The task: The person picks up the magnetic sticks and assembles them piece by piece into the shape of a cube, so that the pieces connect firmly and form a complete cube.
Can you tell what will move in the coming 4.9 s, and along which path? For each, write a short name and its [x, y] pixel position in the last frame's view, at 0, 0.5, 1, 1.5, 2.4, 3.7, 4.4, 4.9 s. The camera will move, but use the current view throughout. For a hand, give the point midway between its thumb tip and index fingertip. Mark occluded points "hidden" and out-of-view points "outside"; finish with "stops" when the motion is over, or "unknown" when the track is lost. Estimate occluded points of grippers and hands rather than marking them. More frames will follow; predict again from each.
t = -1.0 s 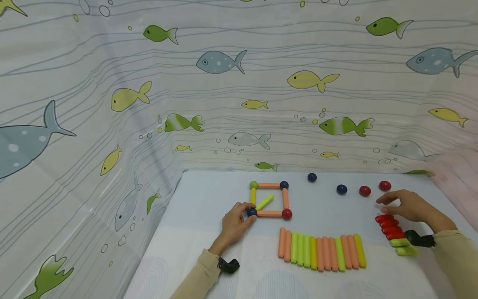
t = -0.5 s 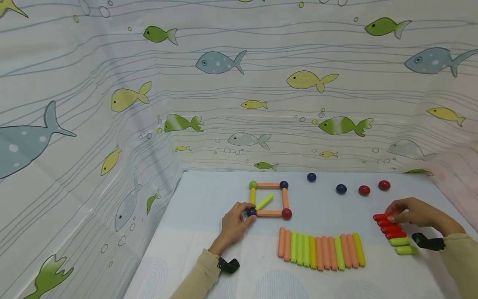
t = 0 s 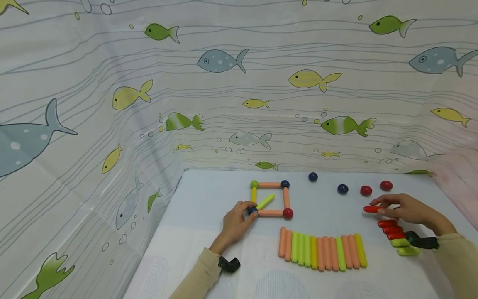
short red magnetic stick: [373, 208] [324, 198] [294, 187] [281, 186] [278, 189] [277, 189] [277, 178] [276, 188]
right hand: [372, 211] [323, 201] [293, 191] [277, 188] [277, 191] [275, 190] [270, 182] [272, 189]

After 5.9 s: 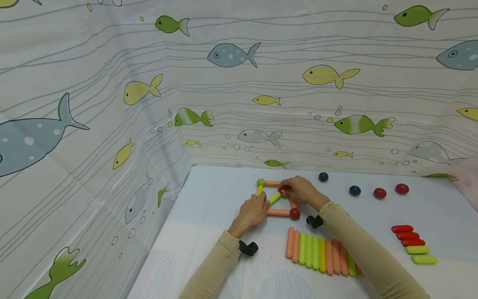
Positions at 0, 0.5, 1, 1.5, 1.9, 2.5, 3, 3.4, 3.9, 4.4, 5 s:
magnetic stick-and-ball frame: [277, 198] [277, 198] [278, 198] [278, 198] [277, 197] [277, 197] [276, 197] [277, 197] [283, 198] [297, 200] [299, 200]
short red magnetic stick: [284, 190] [286, 189] [285, 189] [284, 191] [285, 190] [284, 192] [283, 190] [285, 190] [293, 191] [306, 193] [308, 194]
left hand: [263, 202] [263, 202] [263, 203] [264, 203] [263, 201] [262, 202] [261, 202] [254, 194] [261, 201] [274, 204] [274, 211]
right hand: [277, 193] [280, 192] [278, 193] [276, 196] [278, 194] [277, 196] [275, 194] [288, 194] [297, 198] [311, 201] [290, 233]

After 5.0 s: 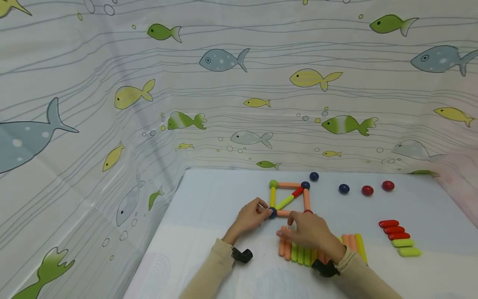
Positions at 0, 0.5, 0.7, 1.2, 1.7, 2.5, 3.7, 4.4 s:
long salmon magnetic stick: [282, 242] [280, 232] [279, 231] [280, 224] [283, 219] [272, 201] stops
right hand: [282, 231] [279, 236] [278, 236] [280, 231] [283, 225] [268, 202] [311, 188] [308, 179]

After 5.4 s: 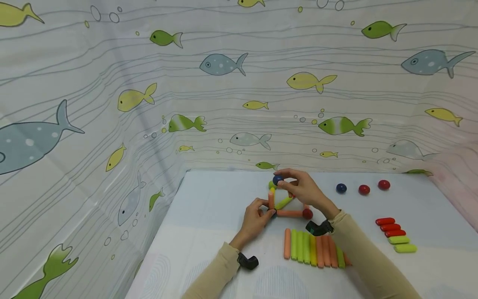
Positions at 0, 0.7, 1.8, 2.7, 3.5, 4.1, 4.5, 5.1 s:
dark blue magnetic ball: [278, 180] [270, 189] stops
long salmon magnetic stick: [288, 244] [288, 244] [286, 245] [287, 228] [293, 186] [287, 188] stops
left hand: [270, 209] [270, 206] [271, 189] [269, 187] [271, 189] [273, 189] [281, 190] [278, 189]
right hand: [273, 180] [264, 191] [279, 238] [289, 223] [300, 186] [294, 186] [294, 186] [337, 186]

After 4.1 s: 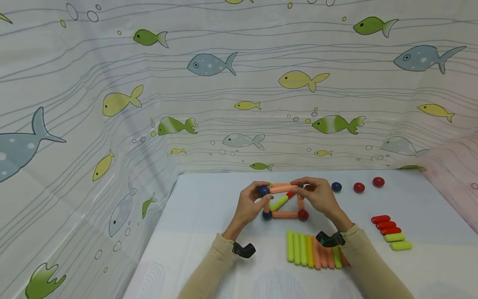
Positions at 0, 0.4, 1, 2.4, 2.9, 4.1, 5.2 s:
dark blue magnetic ball: [336, 187] [336, 187] [336, 187] [304, 191] stops
long lime magnetic stick: [291, 246] [291, 246] [291, 246] [291, 246] [291, 246] [288, 228] [303, 204]
right hand: [288, 188] [289, 188] [332, 185] [300, 194] [294, 225] [282, 224] [300, 201]

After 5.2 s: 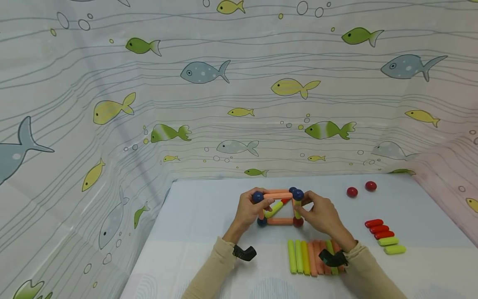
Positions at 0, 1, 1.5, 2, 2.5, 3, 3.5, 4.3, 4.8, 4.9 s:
short red magnetic stick: [374, 223] [374, 223] [374, 223] [374, 223] [374, 223] [374, 223] [367, 219] [273, 218] [269, 206] [269, 206]
left hand: [268, 198] [255, 197] stops
right hand: [295, 206] [304, 217] [286, 252] [279, 253] [308, 231] [371, 223] [364, 223] [271, 221] [266, 209] [267, 208]

